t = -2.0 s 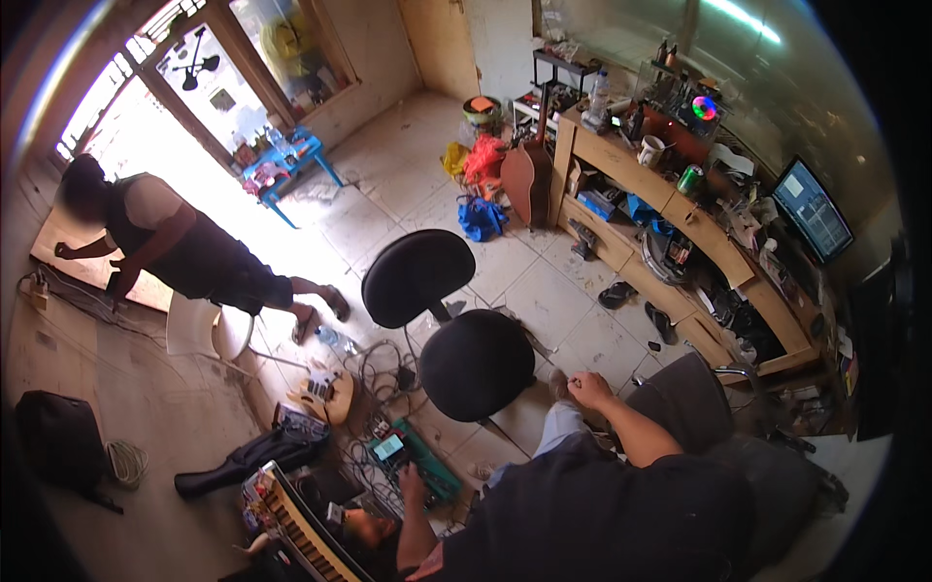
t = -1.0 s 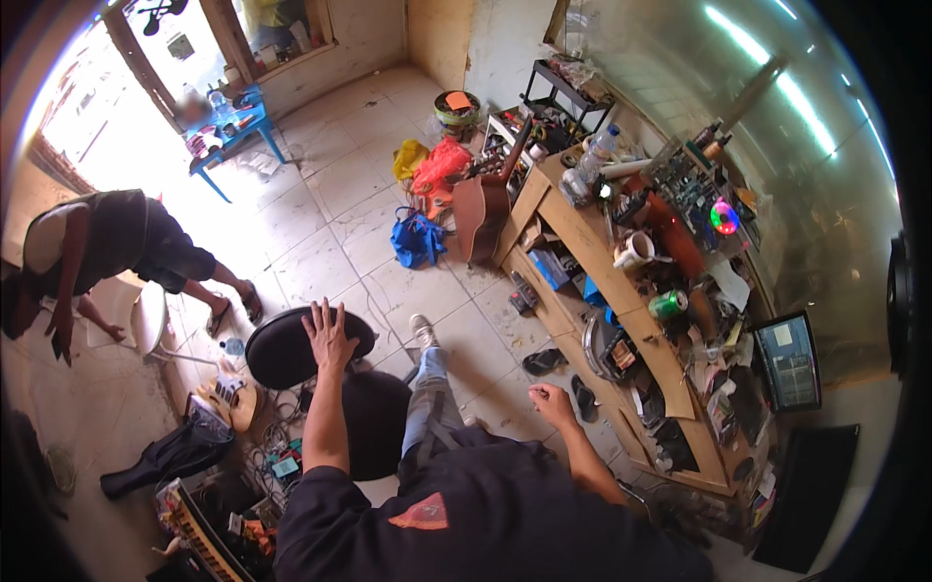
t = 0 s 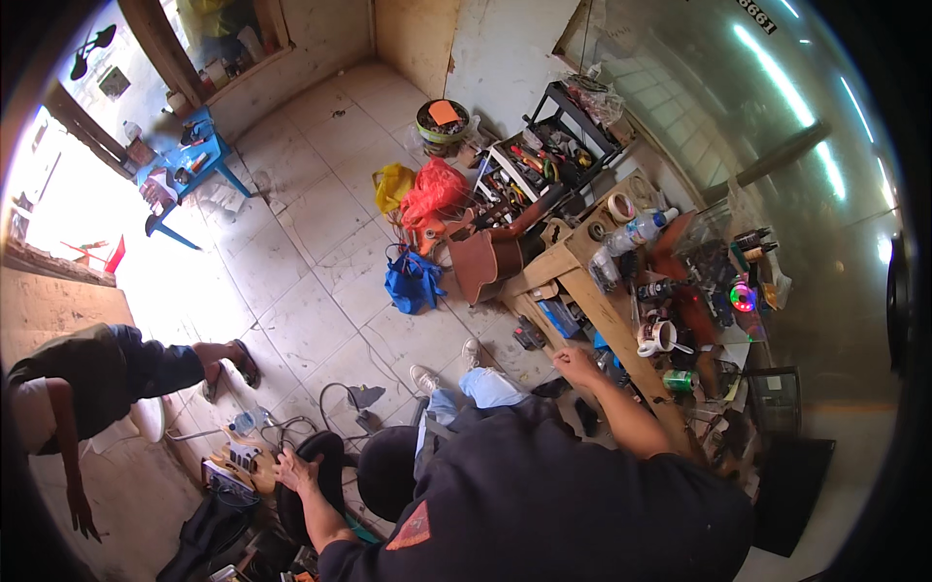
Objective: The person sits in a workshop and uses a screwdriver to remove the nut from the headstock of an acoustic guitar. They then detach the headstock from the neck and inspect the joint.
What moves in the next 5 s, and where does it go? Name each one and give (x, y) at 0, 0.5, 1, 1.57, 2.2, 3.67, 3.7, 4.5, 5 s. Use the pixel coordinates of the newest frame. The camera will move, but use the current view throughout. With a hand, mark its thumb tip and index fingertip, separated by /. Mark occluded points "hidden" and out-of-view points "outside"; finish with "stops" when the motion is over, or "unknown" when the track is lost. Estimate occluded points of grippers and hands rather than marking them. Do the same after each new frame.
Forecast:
black swivel office chair: (376, 470) (334, 465) hidden hidden hidden hidden hidden hidden hidden
green-handled screwdriver: hidden hidden hidden hidden hidden (506, 203) (506, 203) (486, 180) (446, 212)
left hand: (320, 459)/(291, 455) (323, 426)/(298, 426) (351, 341)/(331, 337) (337, 294)/(328, 296) (357, 314)/(345, 304) (365, 310)/(353, 304) (364, 309)/(352, 303) (361, 315)/(347, 308) (419, 228)/(417, 209)
right hand: (554, 362)/(555, 359) (531, 372)/(534, 371) (495, 296)/(496, 297) (469, 198)/(470, 201) (498, 208)/(500, 210) (513, 199)/(517, 200) (513, 197)/(517, 198) (495, 190)/(493, 189) (462, 214)/(460, 214)

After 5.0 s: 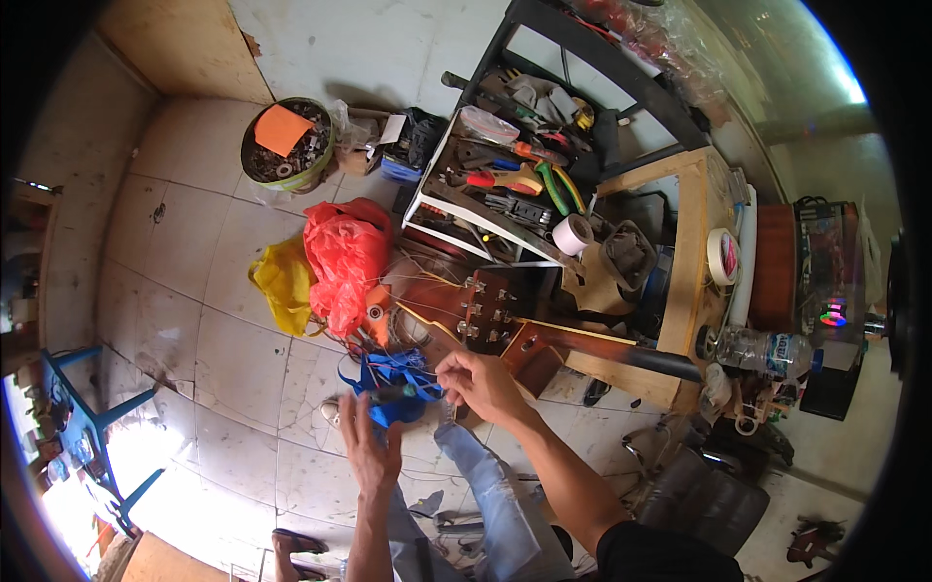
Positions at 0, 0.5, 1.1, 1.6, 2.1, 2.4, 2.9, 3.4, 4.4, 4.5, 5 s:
green-handled screwdriver: (418, 391) (429, 433) (434, 425) (484, 200) hidden hidden hidden hidden hidden hidden hidden
red-handled screwdriver: hidden hidden hidden hidden (69, 417) (69, 417) (69, 417) (69, 417) (83, 446) (103, 459) (401, 560)
left hand: (391, 424)/(364, 398) (418, 443)/(419, 440) (430, 436)/(433, 428) (381, 473)/(366, 461) (394, 557)/(384, 553) (347, 545)/(339, 541) (267, 574)/(271, 569) outside (201, 565)/(208, 560) (188, 555)/(194, 551) (216, 521)/(219, 513)
right hand: (445, 376)/(443, 375) (449, 412)/(448, 411) (444, 403)/(438, 411) (528, 195)/(510, 190) (534, 171)/(547, 161) (476, 299)/(473, 283) (166, 441)/(167, 435) (92, 426)/(89, 417) (101, 432)/(103, 427) (130, 450)/(132, 443) (425, 545)/(434, 537)

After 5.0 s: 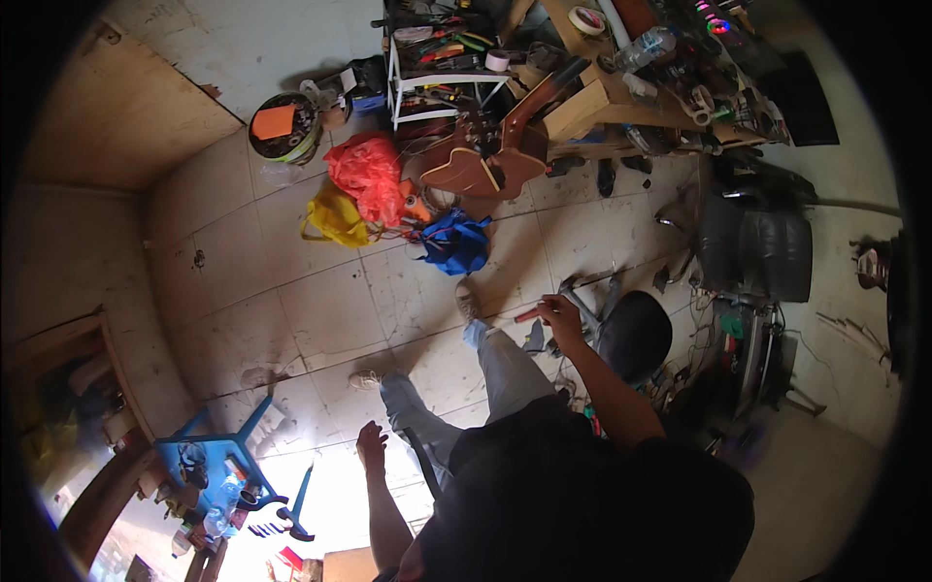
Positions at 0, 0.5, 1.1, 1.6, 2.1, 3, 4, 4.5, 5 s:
black swivel office chair: (631, 338) (631, 338) (631, 331) (644, 325) (624, 319) (557, 280) (566, 280) stops
red-handled screwdriver: (526, 316) (610, 275) (636, 258) (636, 241) (625, 233) (595, 219) (605, 221) stops
broken guitar headstock with tuners: (481, 134) (481, 134) (481, 134) (481, 134) (481, 134) (481, 134) (480, 134) (466, 129) (490, 187)
left hand: (374, 426)/(373, 421) (476, 350)/(470, 344) (607, 313)/(598, 313) (640, 321)/(625, 312) (609, 318)/(598, 310) (554, 289)/(539, 278) (471, 153)/(458, 158) (465, 145)/(445, 152) (479, 217)/(503, 202)
right hand: (537, 307)/(540, 299) (611, 280)/(609, 276) (636, 273)/(640, 262) (638, 255)/(645, 245) (624, 247)/(632, 239) (581, 225)/(586, 225) (589, 223)/(595, 224) stops

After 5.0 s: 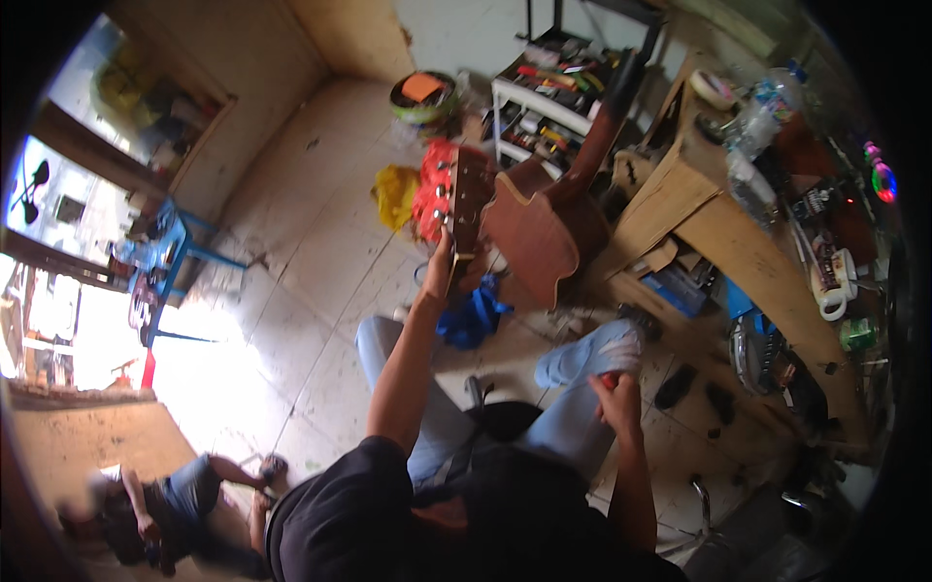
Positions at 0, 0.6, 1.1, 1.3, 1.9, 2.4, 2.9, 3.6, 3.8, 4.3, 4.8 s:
red-handled screwdriver: (607, 383) (524, 342) (625, 247) (633, 233) (628, 240) (609, 288) (524, 308) (499, 286) (495, 280) (501, 292) (500, 295)
broken guitar headstock with tuners: (467, 196) (439, 267) (447, 264) (451, 263) (444, 272) (440, 273) (456, 275) (470, 273) (469, 274) (438, 274) (458, 274)
left hand: (440, 227)/(489, 244) (440, 278)/(482, 273) (450, 276)/(488, 273) (452, 278)/(492, 277) (447, 282)/(486, 283) (458, 295)/(489, 293) (476, 323)/(497, 323) (485, 331)/(487, 336) (483, 335)/(484, 344) (467, 324)/(474, 334) (477, 331)/(481, 342)
right hand: (591, 377)/(602, 389) (506, 346)/(515, 350) (593, 232)/(632, 217) (607, 218)/(642, 204) (600, 229)/(624, 213) (585, 271)/(589, 271) (498, 303)/(505, 309) (482, 289)/(489, 278) (481, 285)/(486, 276) (496, 296)/(499, 293) (485, 297)/(485, 288)

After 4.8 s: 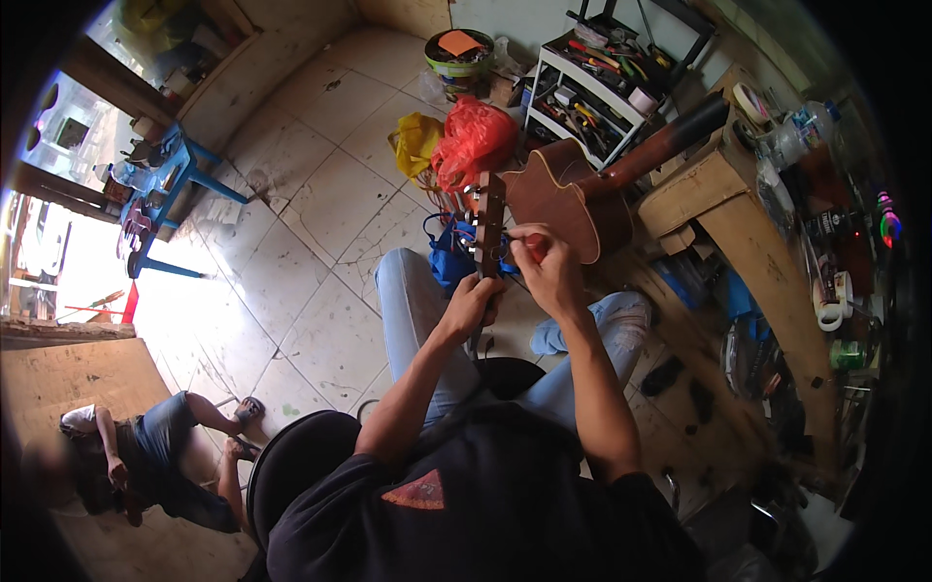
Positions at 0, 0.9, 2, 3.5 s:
red-handled screwdriver: (533, 244) (502, 268) (534, 235) (550, 246)
broken guitar headstock with tuners: (489, 220) (479, 217) (467, 214) (455, 202)
left hand: (498, 280)/(500, 292) (490, 269)/(483, 278) (482, 267)/(476, 272) (491, 246)/(497, 260)
right hand: (518, 244)/(518, 235) (500, 265)/(502, 259) (532, 244)/(528, 244) (524, 251)/(524, 249)

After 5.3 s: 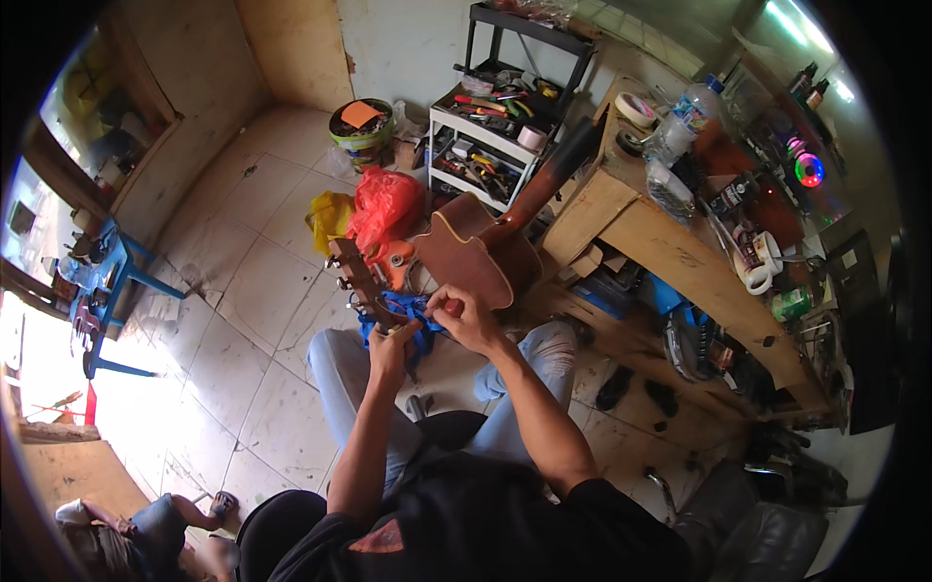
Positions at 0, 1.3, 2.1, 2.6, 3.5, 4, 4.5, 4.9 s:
red-handled screwdriver: (450, 308) (456, 270) (469, 269) (473, 271) (486, 255) (451, 307) (460, 307) (462, 302)
broken guitar headstock with tuners: (361, 282) (400, 270) (421, 265) (418, 274) (412, 290) (399, 285) (414, 282) (415, 280)
left hand: (415, 321)/(409, 323) (408, 317)/(428, 326) (439, 343)/(416, 328) (440, 346)/(430, 333) (419, 365)/(432, 346) (436, 369)/(410, 351) (430, 368)/(412, 328) (430, 371)/(415, 324)
right hand: (434, 309)/(431, 308) (433, 266)/(437, 270) (453, 265)/(460, 270) (458, 262)/(465, 268) (458, 248)/(460, 244) (435, 314)/(429, 304) (444, 313)/(439, 309) (444, 308)/(445, 302)

